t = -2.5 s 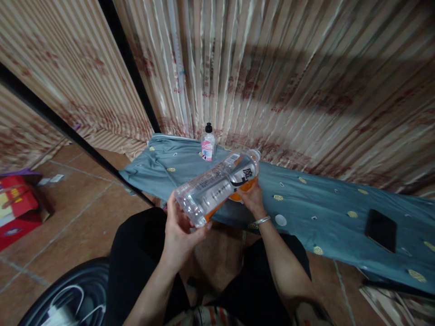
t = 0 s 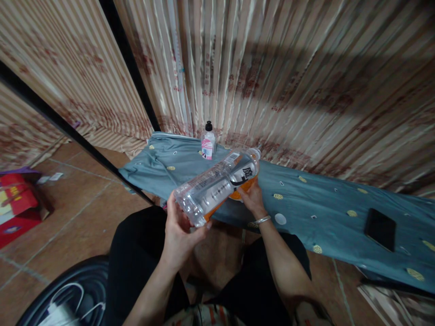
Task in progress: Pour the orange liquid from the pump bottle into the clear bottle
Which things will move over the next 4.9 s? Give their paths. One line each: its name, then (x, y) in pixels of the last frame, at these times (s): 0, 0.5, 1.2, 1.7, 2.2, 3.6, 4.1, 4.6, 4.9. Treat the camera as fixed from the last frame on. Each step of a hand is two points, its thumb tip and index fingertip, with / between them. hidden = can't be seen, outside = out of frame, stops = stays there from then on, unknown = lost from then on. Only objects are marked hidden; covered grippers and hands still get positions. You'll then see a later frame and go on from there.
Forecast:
left hand: (217, 222)/(185, 188) (218, 221)/(188, 186) (214, 220)/(187, 188) (212, 220)/(186, 187) (206, 215)/(184, 185) (196, 215)/(185, 201) (198, 217)/(186, 205) unknown

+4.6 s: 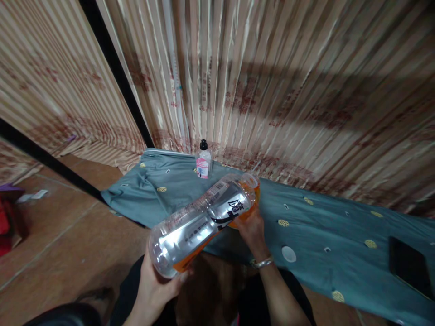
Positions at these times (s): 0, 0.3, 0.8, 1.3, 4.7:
large clear plastic bottle with silver and orange label: (203, 224) (203, 222) (201, 220) (202, 221) (202, 214)

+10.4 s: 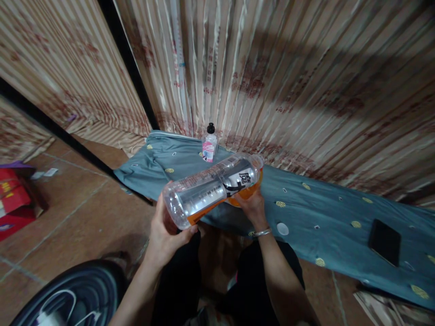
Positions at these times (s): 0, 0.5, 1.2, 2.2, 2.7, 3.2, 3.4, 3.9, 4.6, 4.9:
large clear plastic bottle with silver and orange label: (212, 189) (212, 189) (212, 190) (213, 190) (213, 190) (212, 189) (213, 189) (214, 189) (218, 188) (221, 189)
left hand: (198, 223)/(176, 184) (197, 222)/(177, 186) (200, 223)/(180, 189) (201, 221)/(181, 191) (201, 221)/(181, 190) (200, 222)/(180, 192) (199, 222)/(180, 193) (201, 222)/(183, 192) (203, 225)/(180, 187) (207, 228)/(180, 185)

